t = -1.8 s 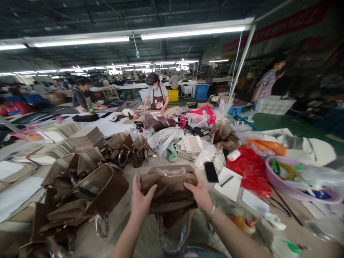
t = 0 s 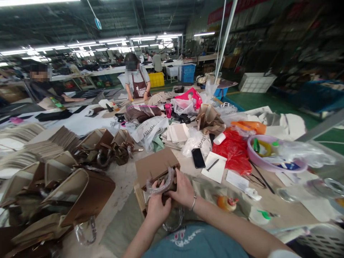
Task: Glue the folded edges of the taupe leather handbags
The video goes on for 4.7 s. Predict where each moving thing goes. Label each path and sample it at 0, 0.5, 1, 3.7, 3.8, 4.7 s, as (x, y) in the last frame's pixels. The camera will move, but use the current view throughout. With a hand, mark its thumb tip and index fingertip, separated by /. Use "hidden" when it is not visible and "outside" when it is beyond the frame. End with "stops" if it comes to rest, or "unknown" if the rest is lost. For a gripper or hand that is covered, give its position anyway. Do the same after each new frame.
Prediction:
left hand: (166, 198)/(166, 182) (155, 206)/(152, 204) (159, 198)/(160, 195) (166, 189)/(165, 185) (167, 189)/(167, 184) (168, 187)/(175, 189)
right hand: (168, 191)/(174, 170) (179, 185)/(177, 184) (180, 191)/(177, 191) (179, 186)/(177, 182) (178, 185)/(180, 186) (175, 183)/(177, 183)

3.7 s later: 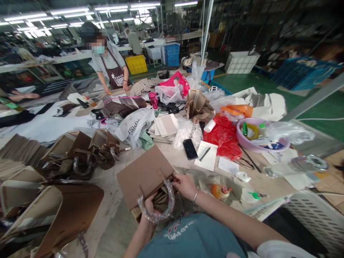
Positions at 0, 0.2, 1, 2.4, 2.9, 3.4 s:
taupe leather handbag with plastic-wrapped handles: (146, 182) (146, 182) (149, 179) (151, 177) (152, 176) (153, 179)
left hand: (159, 191)/(158, 185) (159, 191)/(160, 184) (161, 188)/(169, 188) unknown
right hand: (172, 185)/(170, 181) (171, 184)/(173, 185) (167, 183)/(170, 183) (167, 187)/(172, 185) (167, 188)/(171, 187) (171, 192)/(171, 190)

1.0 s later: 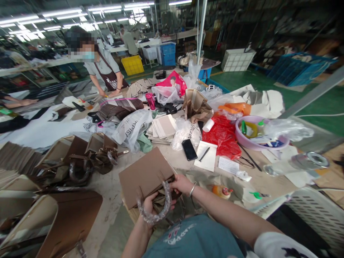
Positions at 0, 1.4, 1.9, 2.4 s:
right hand: (166, 187)/(170, 186) (166, 191)/(172, 189) (166, 193)/(170, 191) (170, 196)/(171, 193)

